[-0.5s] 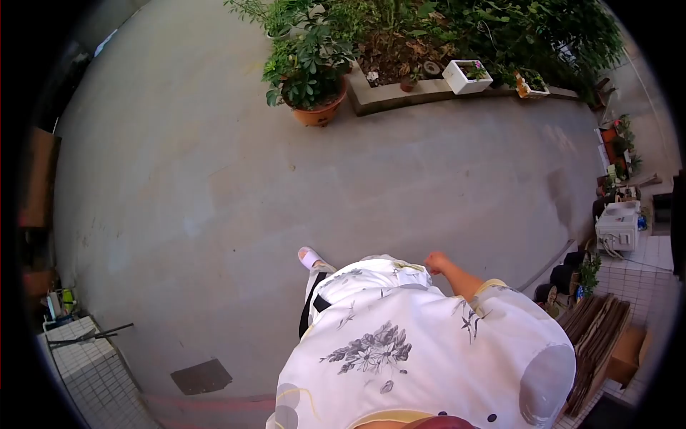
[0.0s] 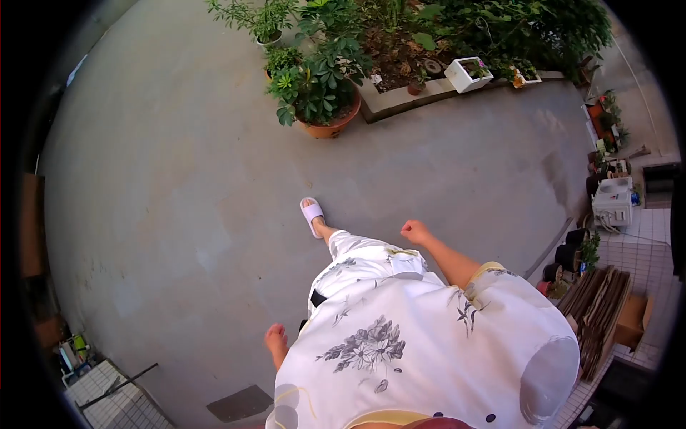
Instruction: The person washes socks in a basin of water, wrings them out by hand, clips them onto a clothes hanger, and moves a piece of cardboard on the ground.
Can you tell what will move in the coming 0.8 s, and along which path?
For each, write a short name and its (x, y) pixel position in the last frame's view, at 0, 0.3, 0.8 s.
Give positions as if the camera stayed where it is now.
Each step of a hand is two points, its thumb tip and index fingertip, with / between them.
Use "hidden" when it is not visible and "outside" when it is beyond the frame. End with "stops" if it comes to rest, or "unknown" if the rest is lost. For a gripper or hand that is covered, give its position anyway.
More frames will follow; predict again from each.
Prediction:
left hand: (278, 324)/(278, 322) (266, 293)/(264, 292) (209, 240)/(209, 240)
right hand: (400, 231)/(403, 231) (363, 196)/(369, 199) (307, 144)/(310, 145)

